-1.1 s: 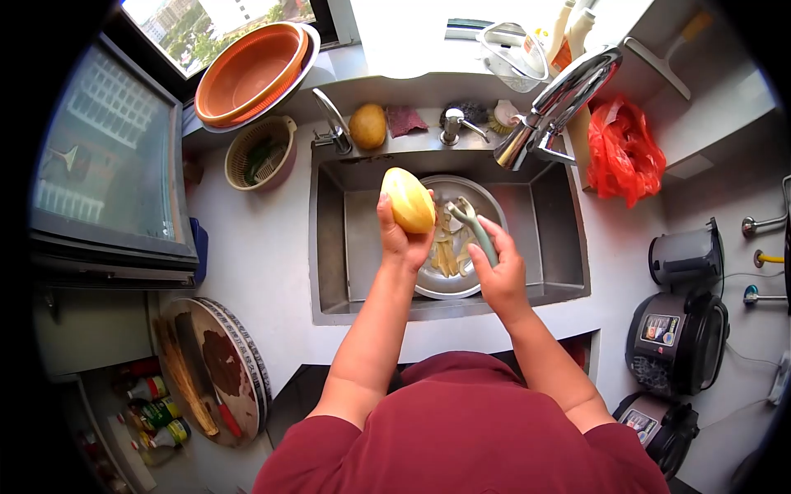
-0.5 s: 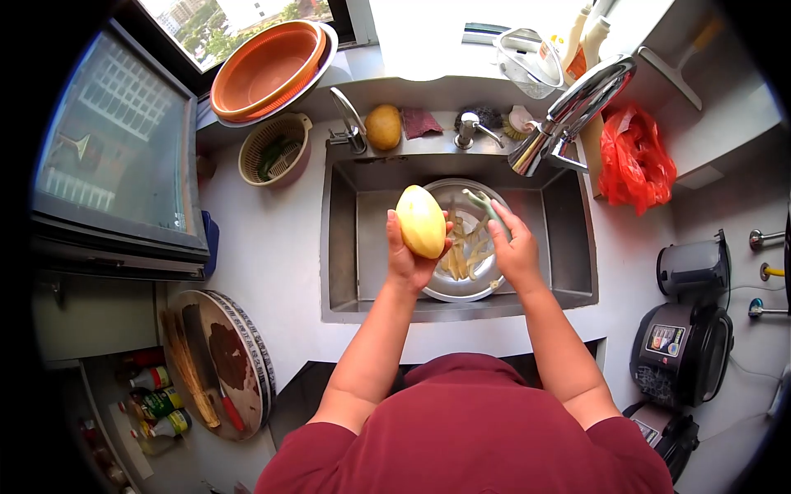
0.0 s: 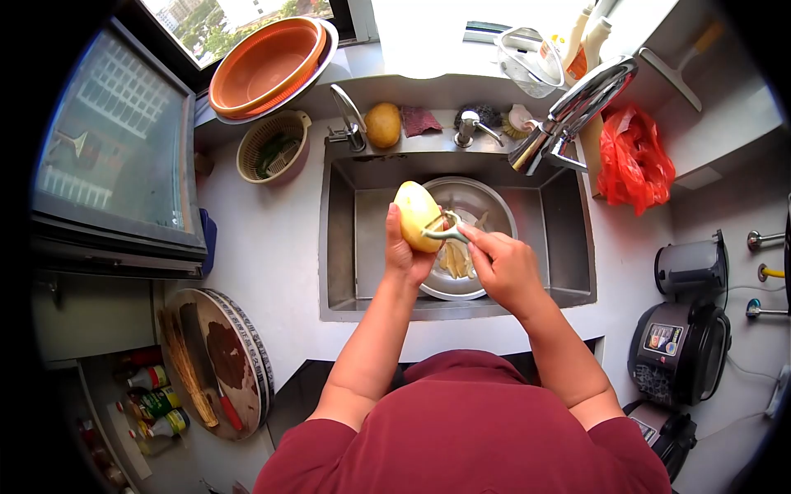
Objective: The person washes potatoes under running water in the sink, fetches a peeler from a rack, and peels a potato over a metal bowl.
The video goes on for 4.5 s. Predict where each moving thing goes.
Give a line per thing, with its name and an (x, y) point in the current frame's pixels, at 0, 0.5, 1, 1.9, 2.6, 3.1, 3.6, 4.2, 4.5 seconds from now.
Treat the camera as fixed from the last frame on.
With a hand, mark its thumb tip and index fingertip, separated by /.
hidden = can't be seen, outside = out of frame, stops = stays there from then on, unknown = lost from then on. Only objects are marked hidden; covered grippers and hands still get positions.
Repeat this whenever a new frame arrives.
peeled yellow potato: (418, 216) (424, 229) (460, 217) (427, 202) (445, 213) (423, 228) (425, 226) (400, 210) (427, 228)
pale green vegetable peeler: (454, 233) (489, 230) (498, 217) (472, 225) (487, 205) (478, 229) (473, 238) (483, 235) (476, 213)
left hand: (386, 205)/(423, 200) (401, 212)/(435, 217) (431, 228)/(447, 204) (409, 188)/(423, 181) (428, 205)/(430, 194) (413, 214)/(414, 207) (409, 207)/(420, 209) (377, 194)/(400, 194) (404, 212)/(434, 210)
right hand: (475, 249)/(464, 229) (489, 240)/(494, 226) (484, 238)/(484, 219) (489, 247)/(482, 219) (479, 222)/(486, 203) (494, 244)/(489, 224) (486, 253)/(478, 233) (490, 246)/(491, 235) (463, 248)/(474, 207)

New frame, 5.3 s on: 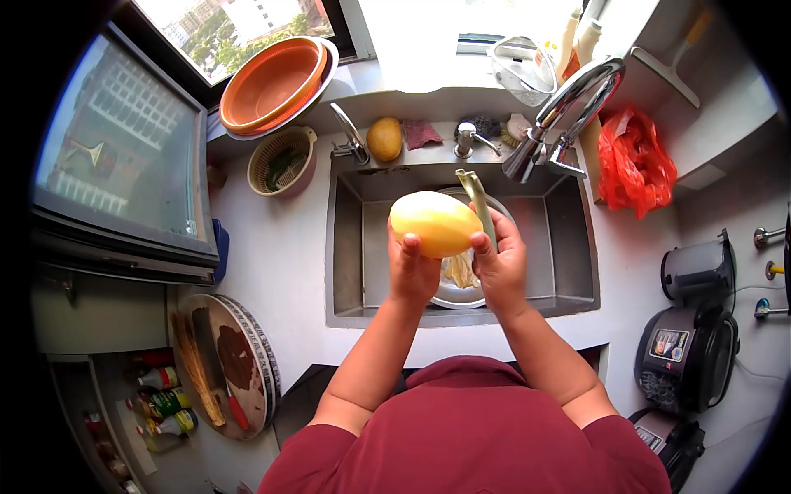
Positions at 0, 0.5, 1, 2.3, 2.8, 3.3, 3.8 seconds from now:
peeled yellow potato: (435, 225) (460, 250) (439, 255) (385, 256) (349, 283) (266, 328) (267, 311)
pale green vegetable peeler: (480, 204) (488, 215) (497, 236) (479, 240) (472, 250) (470, 271) (474, 266)
left hand: (404, 236)/(425, 199) (429, 239)/(457, 233) (433, 259)/(448, 240) (379, 268)/(385, 239) (353, 283)/(346, 270) (270, 318)/(264, 324) (327, 277)/(307, 259)
right hand: (478, 233)/(475, 208) (473, 256)/(487, 208) (516, 245)/(503, 224) (487, 243)/(483, 232) (480, 257)/(479, 246) (478, 278)/(478, 267) (480, 277)/(482, 265)

